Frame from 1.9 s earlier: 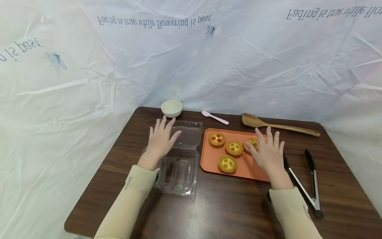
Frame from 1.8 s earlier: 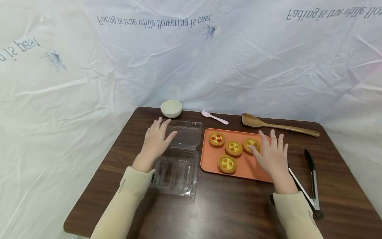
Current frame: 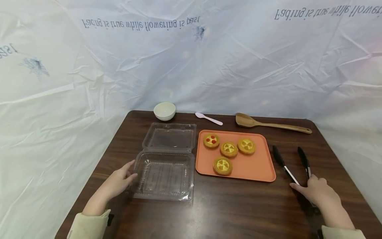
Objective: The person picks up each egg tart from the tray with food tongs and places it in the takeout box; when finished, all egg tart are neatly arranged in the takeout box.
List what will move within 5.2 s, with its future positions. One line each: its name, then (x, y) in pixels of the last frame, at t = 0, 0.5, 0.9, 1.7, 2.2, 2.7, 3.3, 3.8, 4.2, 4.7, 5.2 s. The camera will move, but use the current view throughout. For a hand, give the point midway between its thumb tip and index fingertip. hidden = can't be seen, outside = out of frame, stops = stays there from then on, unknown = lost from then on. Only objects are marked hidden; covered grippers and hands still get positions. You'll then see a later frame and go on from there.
black and silver food tongs: (299, 179) (304, 176) (296, 163) (246, 153) (233, 154) (229, 153) (228, 152) (229, 149) (219, 151) (198, 163) (185, 169)
egg tart with red topping: (211, 141) (211, 141) (211, 141) (211, 141) (211, 141) (211, 141) (211, 141) (208, 136) (197, 137) (175, 151) (163, 161)
left hand: (135, 169) (135, 168) (134, 167) (137, 161) stops
right hand: (305, 184) (313, 180) (306, 166) (255, 159) (242, 160) (236, 157) (237, 156) (236, 155) (227, 157) (209, 169) (194, 172)

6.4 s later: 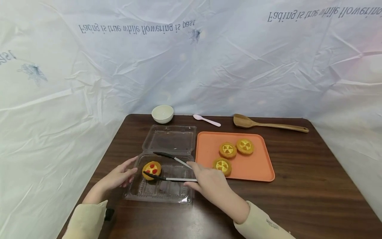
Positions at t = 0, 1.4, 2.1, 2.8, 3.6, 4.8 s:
black and silver food tongs: (177, 171) (236, 159) (247, 161) (247, 162) (242, 161) (202, 170)
yellow egg tart: (227, 150) (227, 150) (227, 150) (228, 150) (222, 148) (179, 162)
right hand: (187, 175) (243, 165) (256, 168) (256, 168) (251, 168) (212, 176)

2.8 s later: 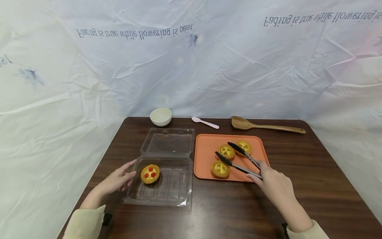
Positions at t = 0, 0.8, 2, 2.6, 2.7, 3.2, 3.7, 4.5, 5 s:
black and silver food tongs: (245, 164) (240, 163) (201, 172) (194, 176) (193, 177) (194, 177) (212, 174) (242, 177) (243, 179)
yellow egg tart: (226, 152) (220, 150) (177, 164) (171, 169) (171, 172) stops
right hand: (254, 170) (249, 170) (211, 179) (203, 182) (202, 182) (204, 183) (220, 182) (252, 185) (252, 188)

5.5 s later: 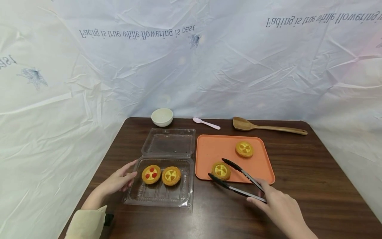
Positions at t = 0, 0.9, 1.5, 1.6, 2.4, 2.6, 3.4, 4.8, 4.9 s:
black and silver food tongs: (244, 183) (243, 182) (234, 179) (229, 179) (195, 191) (191, 191) (183, 191) (226, 174) (231, 172)
yellow egg tart: (221, 171) (220, 169) (209, 165) (204, 166) (170, 182) (165, 183) (158, 187) (160, 190) (160, 190)
right hand: (253, 193) (253, 191) (244, 189) (240, 189) (205, 197) (201, 197) (193, 196) (234, 181) (238, 180)

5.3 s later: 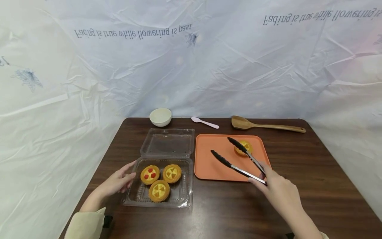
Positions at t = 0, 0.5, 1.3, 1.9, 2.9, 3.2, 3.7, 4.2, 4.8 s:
black and silver food tongs: (247, 166) (261, 164) (263, 164) (262, 163) (239, 166) (235, 168) (226, 173) (216, 181) (210, 185)
yellow egg tart: (243, 148) (243, 148) (244, 148) (241, 147) (214, 150) (208, 152) (197, 159) (187, 169) (182, 176)
right hand: (255, 174) (269, 171) (273, 173) (271, 171) (249, 175) (245, 176) (237, 181) (226, 187) (221, 192)

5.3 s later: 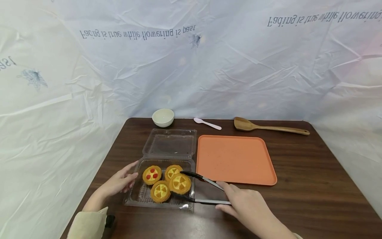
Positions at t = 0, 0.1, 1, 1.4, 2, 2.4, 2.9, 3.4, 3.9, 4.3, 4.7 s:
black and silver food tongs: (208, 191) (208, 192) (219, 183) (242, 172) (265, 168) (286, 169) (298, 170) (308, 170) (306, 172) (305, 175) (304, 179)
yellow egg tart: (180, 183) (180, 185) (179, 192) stops
right hand: (218, 197) (218, 198) (230, 190) (250, 180) (274, 176) (295, 176) (310, 178) (319, 179) (318, 180) (315, 184) (312, 189)

